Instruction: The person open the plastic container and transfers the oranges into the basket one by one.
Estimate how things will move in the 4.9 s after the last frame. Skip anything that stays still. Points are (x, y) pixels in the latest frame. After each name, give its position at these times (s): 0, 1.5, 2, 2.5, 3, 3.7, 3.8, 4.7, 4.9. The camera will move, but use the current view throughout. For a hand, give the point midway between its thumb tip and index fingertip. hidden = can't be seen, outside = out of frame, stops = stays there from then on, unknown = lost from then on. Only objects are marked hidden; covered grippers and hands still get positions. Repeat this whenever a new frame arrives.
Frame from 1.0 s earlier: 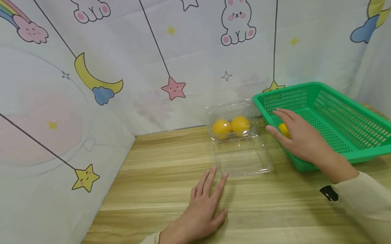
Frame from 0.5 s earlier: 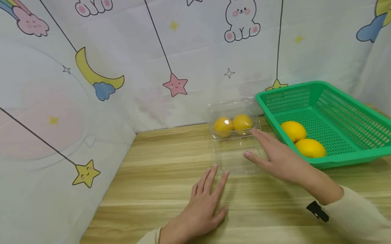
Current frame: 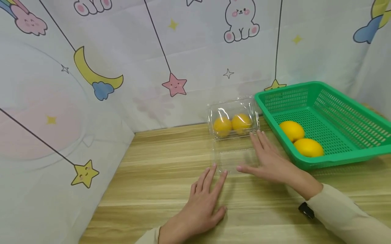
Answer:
empty clear plastic clamshell container: (236, 144) (232, 143) (222, 142) (212, 142) (199, 143) (189, 141) (188, 141) (183, 141) (181, 140)
left hand: (222, 187) (217, 156) (207, 157) (198, 158) (187, 158) unknown
right hand: (240, 149) (233, 152) (223, 154) (213, 154) (202, 155) (190, 154) (190, 153) (181, 147) (179, 146)

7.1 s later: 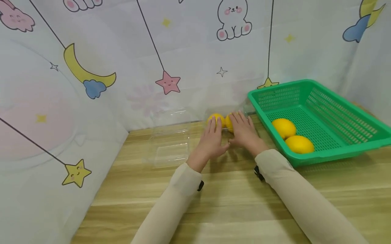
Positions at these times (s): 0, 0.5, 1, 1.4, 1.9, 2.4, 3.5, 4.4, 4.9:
clear plastic clamshell container for oranges: (225, 121) (227, 126) (229, 132) (230, 139) (229, 138) stops
oblong yellow-orange fruit: (216, 122) (219, 128) (220, 136) (222, 146) (221, 144) (221, 142) (217, 141) stops
round yellow-orange fruit: (231, 122) (234, 129) (236, 136) (237, 144) (237, 142) (236, 140) (240, 137) stops
left hand: (222, 131) (221, 134) (220, 143) (220, 152) (219, 151) (218, 145) (206, 155) stops
right hand: (225, 128) (228, 134) (231, 144) (234, 150) (231, 149) (229, 144) (215, 150) stops

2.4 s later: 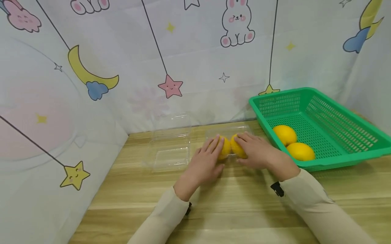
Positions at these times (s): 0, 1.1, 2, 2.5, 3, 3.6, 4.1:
left hand: (220, 150) (208, 159) (208, 156) (208, 157) (212, 162) (217, 150) (220, 149)
right hand: (231, 148) (217, 154) (217, 153) (217, 154) (220, 156) (226, 167) (233, 143)

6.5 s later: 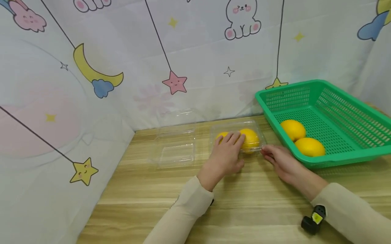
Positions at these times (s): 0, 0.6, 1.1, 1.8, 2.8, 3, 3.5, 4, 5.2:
left hand: (239, 147) (239, 145) (227, 146) (222, 163) (219, 163) stops
right hand: (256, 148) (254, 148) (253, 147) (255, 148) (230, 143) (225, 139) (216, 140) (216, 139) (216, 137)

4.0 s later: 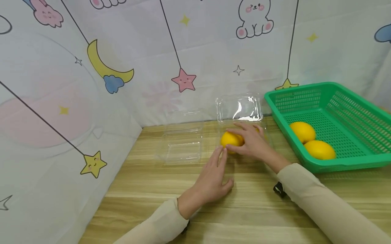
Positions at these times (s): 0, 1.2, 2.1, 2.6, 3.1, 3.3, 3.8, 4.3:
oblong yellow-orange fruit: (232, 140) (231, 140) (231, 137) (236, 127) (241, 129) (242, 130) (251, 130) (286, 130)
right hand: (223, 138) (223, 136) (226, 131) (238, 117) (236, 124) (235, 126) (243, 128) (275, 128)

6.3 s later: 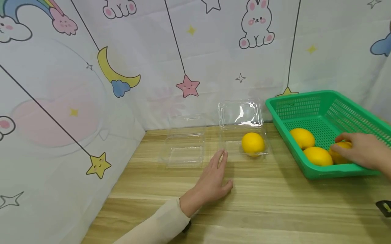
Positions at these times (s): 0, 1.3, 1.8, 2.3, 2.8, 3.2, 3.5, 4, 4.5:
oblong yellow-orange fruit: (342, 152) hidden hidden (352, 154) stops

